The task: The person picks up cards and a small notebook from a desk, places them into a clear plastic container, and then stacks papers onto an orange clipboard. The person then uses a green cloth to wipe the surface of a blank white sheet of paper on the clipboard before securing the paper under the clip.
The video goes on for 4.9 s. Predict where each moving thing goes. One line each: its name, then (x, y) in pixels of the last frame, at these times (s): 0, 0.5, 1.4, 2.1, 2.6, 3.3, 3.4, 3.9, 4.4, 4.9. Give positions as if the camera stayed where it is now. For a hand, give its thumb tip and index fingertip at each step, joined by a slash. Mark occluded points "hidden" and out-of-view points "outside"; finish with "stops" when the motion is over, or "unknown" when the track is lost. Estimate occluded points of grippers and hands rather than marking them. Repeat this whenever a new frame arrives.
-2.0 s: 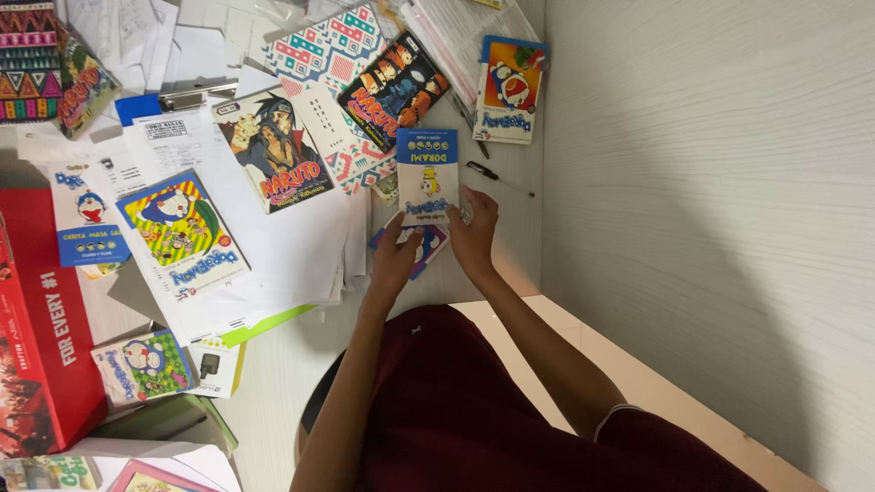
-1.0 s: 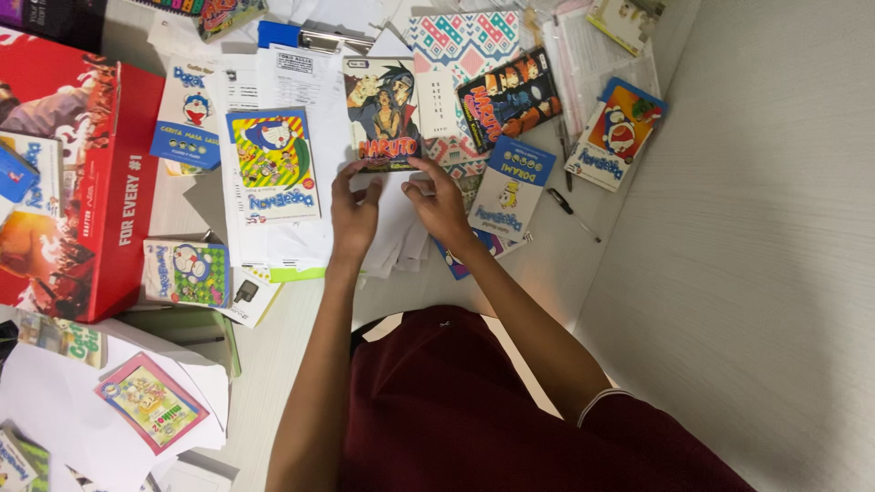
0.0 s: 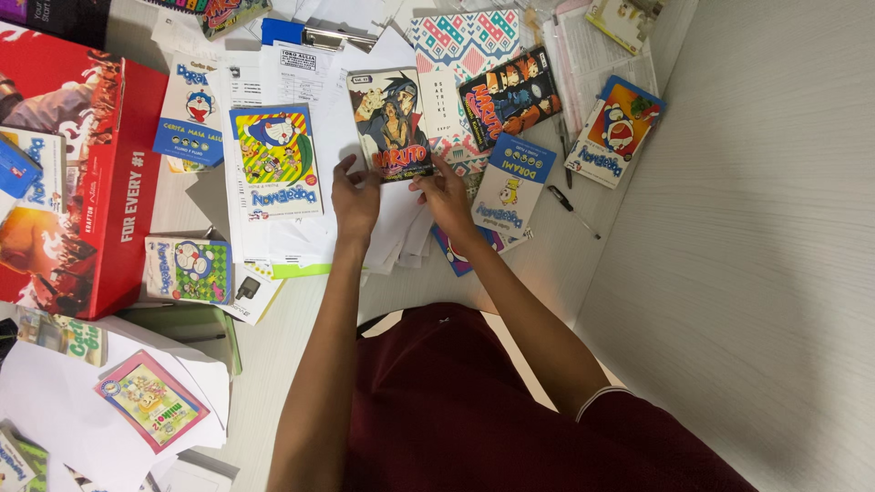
Naruto manga with cream cover: (391, 124) (392, 126) (459, 128) (517, 148) (544, 159) stops
pink and teal patterned notebook: (458, 75) (458, 79) (537, 88) (557, 116) (554, 104) stops
yellow striped Doraemon comic: (276, 161) (276, 161) (276, 161) (276, 161) (276, 161) (276, 161) (276, 161) (278, 159) (293, 184) (430, 171)
left hand: (374, 170)/(359, 158) (384, 168)/(367, 155) (441, 166)/(430, 143) (491, 185)/(482, 157) (489, 217)/(490, 204) (360, 196)/(362, 184) (320, 197)/(317, 183) (274, 224)/(250, 210) (278, 225)/(278, 215) (396, 221)/(401, 198)
right hand: (421, 179)/(427, 155) (433, 180)/(450, 151) (590, 185)/(593, 177) (574, 194)/(558, 177) (539, 215)/(544, 205) (390, 200)/(385, 195) (363, 198)/(357, 191) (310, 203)/(315, 180) (336, 196)/(331, 182) (455, 203)/(463, 182)

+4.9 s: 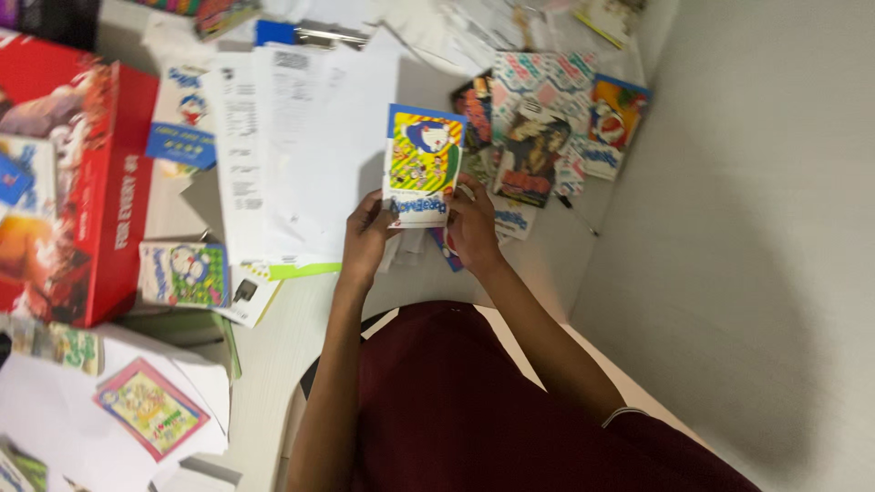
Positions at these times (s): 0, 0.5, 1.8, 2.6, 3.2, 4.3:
yellow striped Doraemon comic: (422, 165) (540, 186) (550, 184) stops
stack of white papers: (335, 153) (335, 153) (358, 156) (342, 145) (339, 147) (351, 145)
left hand: (391, 214)/(395, 192) (494, 220)/(491, 199) (295, 200)/(290, 182) (249, 175)/(239, 159) (244, 168)/(230, 152) (276, 168)/(275, 160)
right hand: (448, 195)/(455, 175) (553, 215)/(563, 202) (419, 207)/(438, 190) (424, 186)/(435, 184) (415, 191)/(432, 186) (395, 213)/(420, 186)

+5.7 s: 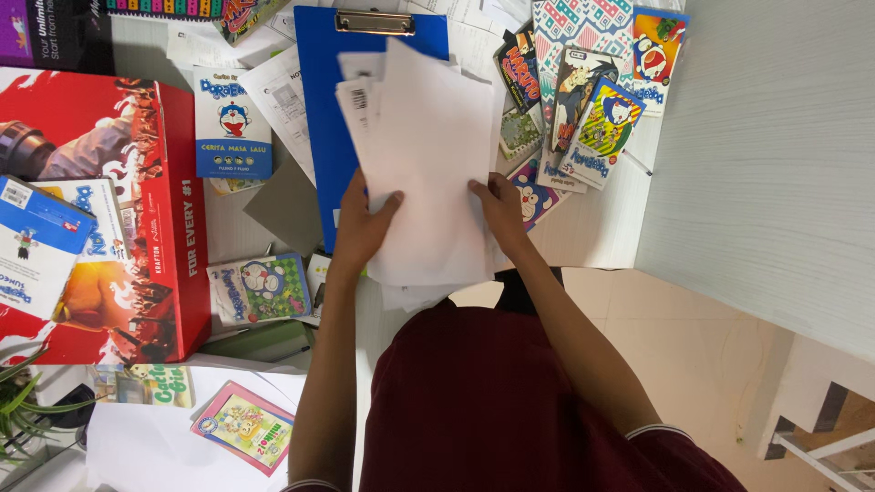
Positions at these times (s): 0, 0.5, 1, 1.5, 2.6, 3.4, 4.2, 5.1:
stack of white papers: (427, 167) (475, 179) (443, 187) (416, 145) (427, 121) (408, 114) (419, 141) (419, 141)
left hand: (399, 192)/(384, 162) (463, 211)/(450, 169) (395, 208)/(384, 190) (360, 200)/(345, 177) (331, 159)/(316, 133) (358, 162)/(345, 136) (343, 178)/(328, 149) (332, 181)/(334, 159)
right hand: (473, 184)/(473, 188) (512, 193)/(500, 184) (490, 215)/(485, 188) (466, 194)/(469, 150) (487, 143)/(494, 108) (473, 143)/(472, 132) (485, 161)/(490, 146) (486, 161)/(485, 143)

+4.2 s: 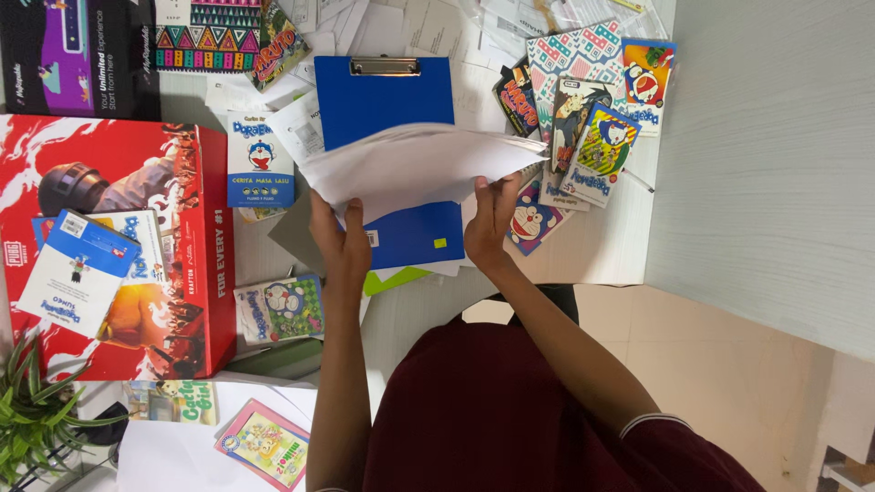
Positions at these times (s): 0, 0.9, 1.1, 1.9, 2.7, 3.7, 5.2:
stack of white papers: (421, 167) (420, 166) (421, 163) (396, 191) (394, 182) (402, 192) (387, 215)
left hand: (354, 201)/(341, 176) (344, 204)/(346, 185) (350, 205)/(344, 186) (351, 235)/(341, 217) (357, 248)/(335, 220) (387, 284)/(362, 264) (485, 391)/(468, 379)
right hand: (482, 182)/(486, 168) (482, 182)/(481, 166) (470, 186)/(483, 164) (456, 211)/(447, 208) (442, 211)/(463, 172) (478, 235)/(475, 206) (475, 333)/(462, 334)

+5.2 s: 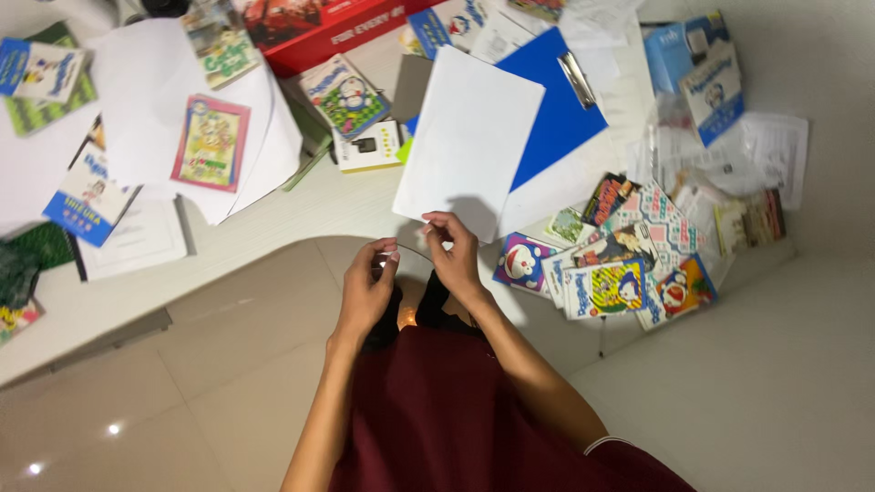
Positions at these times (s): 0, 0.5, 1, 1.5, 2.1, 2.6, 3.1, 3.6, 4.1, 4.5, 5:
green plaid cloth: (14, 277) (14, 277) (14, 277) (14, 277) (14, 277) (14, 277) (15, 274) (1, 300) outside outside (44, 424)
left hand: (395, 255)/(394, 240) (297, 281)/(301, 266) (149, 386)/(154, 368) (15, 488)/(23, 469) outside outside outside outside outside outside outside
right hand: (432, 231)/(425, 219) (340, 258)/(334, 252) (215, 343)/(204, 340) (94, 425)/(81, 422) outside outside outside/(7, 251) outside outside outside outside/(10, 422)

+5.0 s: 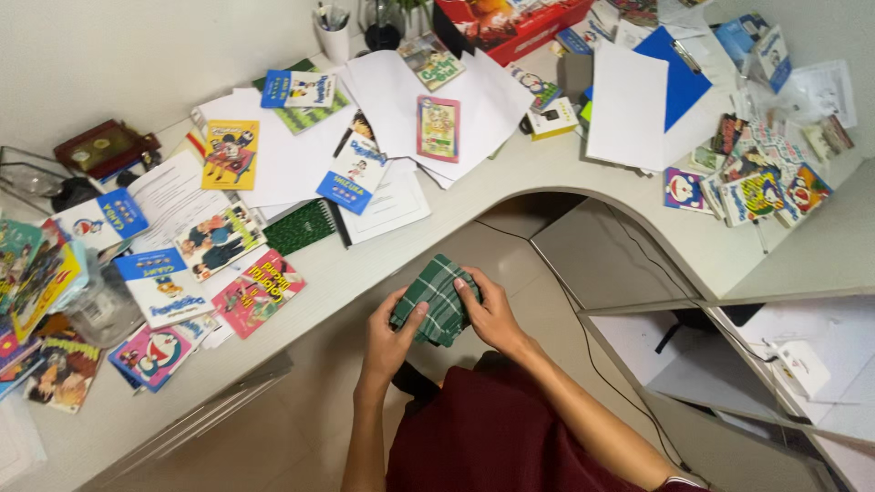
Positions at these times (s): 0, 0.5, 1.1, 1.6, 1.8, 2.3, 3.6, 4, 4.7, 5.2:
stack of white papers: (628, 107) (628, 107) (628, 107) (628, 107) (628, 107) (620, 104) (666, 94) (658, 100) (656, 99) (649, 108)
green plaid cloth: (435, 301) (577, 293) (669, 276) (673, 220) (674, 190) (662, 154) (638, 105) (628, 102) (631, 78) (660, 96)
left hand: (425, 305)/(421, 293) (587, 295)/(576, 291) (681, 282)/(687, 268) (670, 192)/(674, 194) (633, 154)/(628, 155) (598, 140)/(574, 137) (638, 110)/(630, 87) (621, 121)/(620, 95) stops
right hand: (458, 281)/(450, 272) (596, 292)/(588, 283) (665, 276)/(660, 265) (678, 212)/(679, 203) (677, 181)/(683, 175) (664, 146)/(666, 140) (640, 111)/(641, 94) (628, 111)/(629, 91) (635, 91)/(633, 69) (654, 111)/(663, 86)

